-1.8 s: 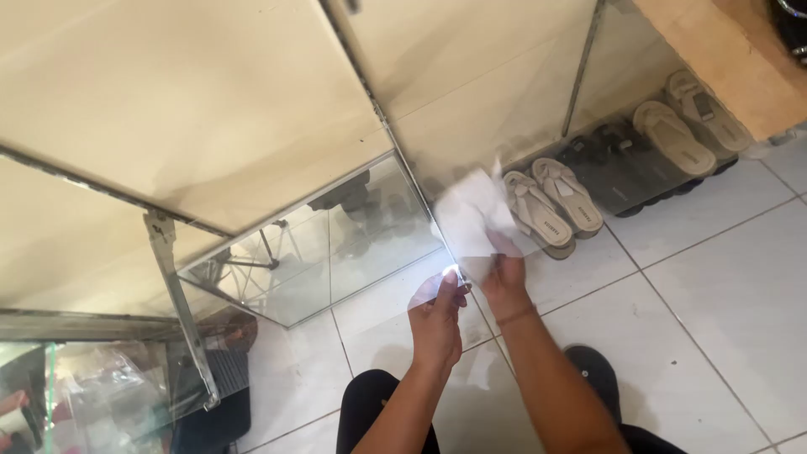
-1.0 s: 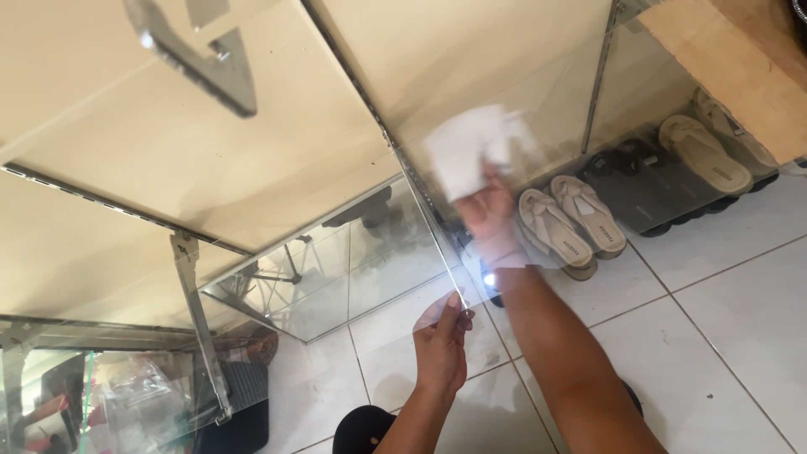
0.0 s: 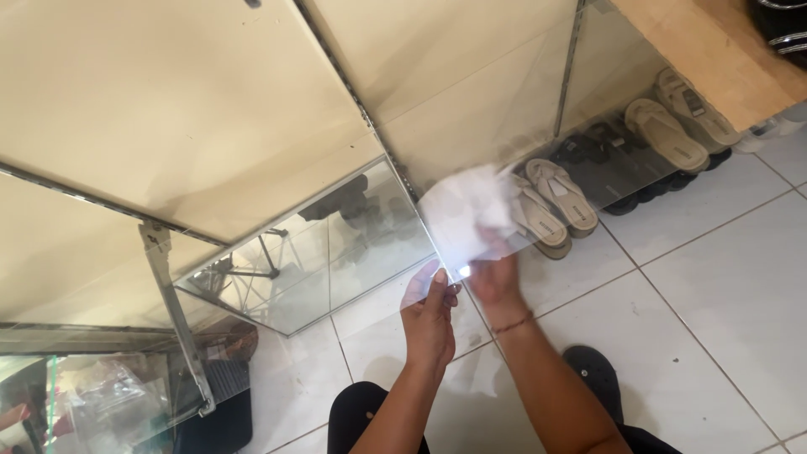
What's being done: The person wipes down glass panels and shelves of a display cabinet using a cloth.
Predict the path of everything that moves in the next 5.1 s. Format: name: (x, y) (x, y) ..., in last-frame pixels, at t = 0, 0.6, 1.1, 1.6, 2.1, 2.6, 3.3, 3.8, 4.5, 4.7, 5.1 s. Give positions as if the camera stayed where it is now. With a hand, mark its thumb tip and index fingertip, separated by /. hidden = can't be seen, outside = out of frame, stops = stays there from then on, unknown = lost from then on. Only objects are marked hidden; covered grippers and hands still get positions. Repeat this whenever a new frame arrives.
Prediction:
white cleaning cloth: (469, 212) (509, 213) (470, 230) (458, 188) (427, 167) (477, 120) (458, 129) (478, 168) (569, 187) (656, 148) (636, 159)
right hand: (488, 222)/(475, 199) (533, 229)/(520, 206) (506, 231)/(491, 206) (487, 195)/(484, 166) (459, 168)/(442, 148) (492, 129)/(478, 107) (482, 129)/(468, 105) (508, 171)/(496, 149) (599, 206)/(579, 166) (680, 175)/(664, 131) (654, 183)/(645, 141)

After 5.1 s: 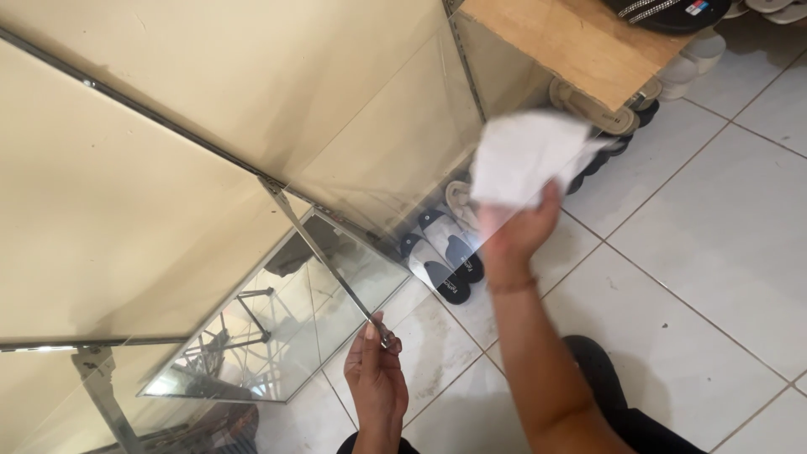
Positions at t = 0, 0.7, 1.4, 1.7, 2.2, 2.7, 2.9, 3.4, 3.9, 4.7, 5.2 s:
white cleaning cloth: (530, 156) (514, 133) (443, 55) (500, 107) (448, 121) (527, 148) (485, 189) (544, 137) (429, 151) (491, 78) (407, 255)
right hand: (551, 179)/(536, 135) (551, 148)/(533, 113) (484, 49)/(455, 29) (538, 111)/(515, 76) (483, 129)/(455, 112) (560, 160)/(528, 131) (511, 200)/(484, 171) (565, 153)/(536, 113) (467, 150)/(438, 136) (527, 81)/(502, 54) (446, 250)/(419, 229)

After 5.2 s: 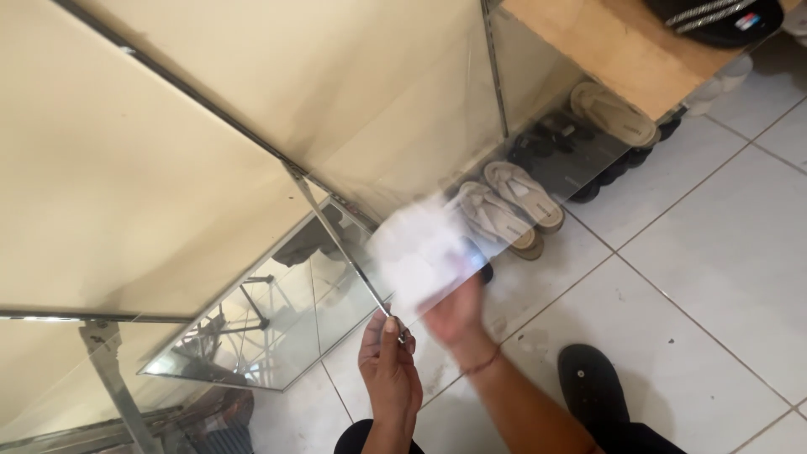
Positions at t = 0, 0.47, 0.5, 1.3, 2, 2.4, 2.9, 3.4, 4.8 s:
white cleaning cloth: (420, 251) (642, 223) (624, 217) (420, 250) (405, 143) (421, 250) (468, 224) (360, 278) (283, 227)
left hand: (390, 322)/(390, 308) (388, 326)/(398, 312) (388, 326)/(398, 312) (397, 323)/(409, 310) (421, 311)/(430, 301) (417, 313)/(429, 301) (426, 311)/(439, 297) (439, 319)/(438, 296) outside
right hand: (459, 249)/(433, 226) (606, 240)/(630, 207) (581, 239)/(600, 206) (443, 231)/(420, 221) (435, 159)/(396, 149) (467, 252)/(424, 247) (499, 232)/(455, 232) (397, 263)/(352, 289) (330, 230)/(275, 250)

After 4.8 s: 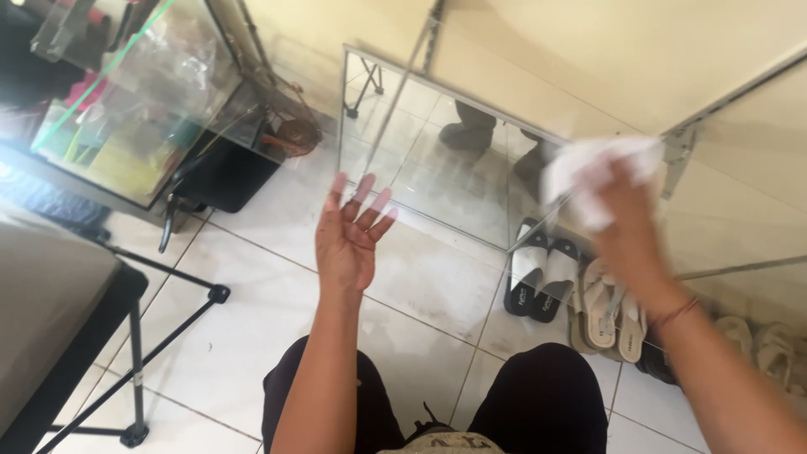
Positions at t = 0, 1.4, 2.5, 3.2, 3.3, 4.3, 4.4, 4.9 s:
white cleaning cloth: (598, 174) (439, 61) (632, 166) (636, 170) (597, 238) (619, 289) (579, 272) (613, 292)
left hand: (330, 200)/(346, 177) (349, 198)/(364, 178) (359, 199)/(359, 181) (349, 201)/(348, 185) (344, 202)/(343, 187) (332, 204)/(329, 187) (332, 204)/(329, 187) (338, 200)/(333, 183)
right hand: (604, 216)/(575, 177) (439, 106)/(409, 70) (619, 197)/(601, 157) (634, 214)/(615, 165) (614, 279)/(586, 241) (626, 329)/(593, 313) (593, 318)/(557, 301) (610, 339)/(587, 317)

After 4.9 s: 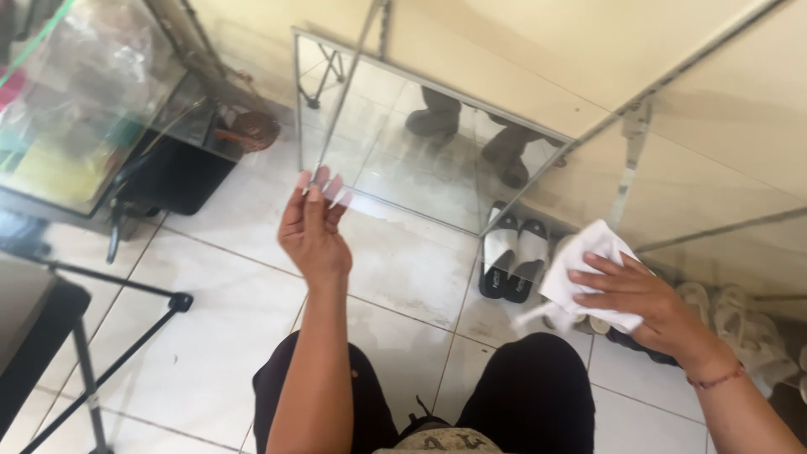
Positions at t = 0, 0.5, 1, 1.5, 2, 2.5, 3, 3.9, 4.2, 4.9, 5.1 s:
white cleaning cloth: (593, 275) (357, 163) (447, 225) (545, 202) (462, 223) (468, 245) (500, 234) (445, 215) (462, 91) (348, 182) (370, 39)
left hand: (313, 192)/(308, 174) (295, 184)/(315, 170) (263, 160)/(282, 155) (283, 168)/(269, 162) (243, 146)/(240, 134) (249, 141)/(252, 130) (265, 141)/(268, 134) (260, 142)/(263, 133) (260, 145)/(268, 138) (266, 152)/(271, 143) (269, 157)/(274, 148)
right hand: (591, 321)/(568, 300) (403, 207)/(341, 198) (498, 250)/(437, 248) (571, 233)/(525, 226) (489, 255)/(441, 249) (501, 264)/(457, 259) (535, 243)/(501, 226) (460, 223)/(432, 213) (486, 125)/(441, 92) (391, 192)/(337, 183) (391, 83)/(343, 53)

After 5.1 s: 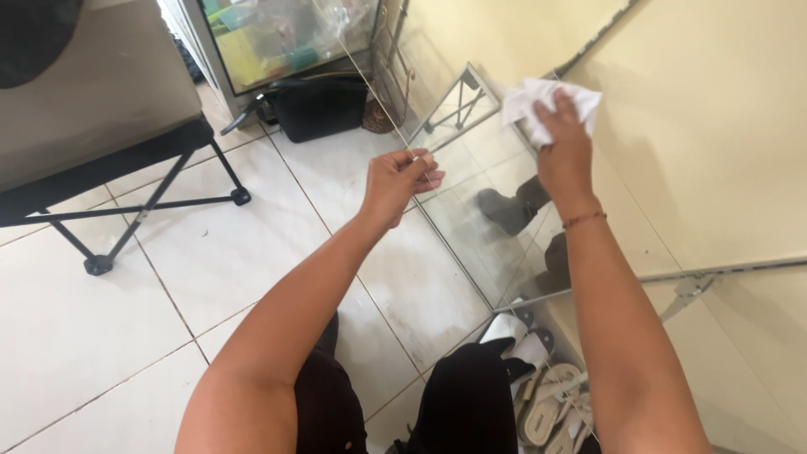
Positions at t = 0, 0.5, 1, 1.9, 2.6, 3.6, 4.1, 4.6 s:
white cleaning cloth: (550, 110) (537, 90) (465, 210) (492, 237) (567, 290) (573, 137) (502, 218) (545, 267)
left hand: (427, 157)/(429, 153) (424, 159)/(428, 156) (413, 147)/(422, 155) (418, 147)/(422, 145) (420, 148)/(421, 145) (422, 153)/(424, 151) (419, 150)/(424, 148) (414, 146)/(413, 143)
right hand: (546, 148)/(524, 111) (527, 124)/(509, 90) (485, 253)/(443, 219) (508, 285)/(469, 248) (586, 324)/(563, 286) (578, 171)/(557, 134) (523, 241)/(493, 220) (559, 297)/(537, 271)

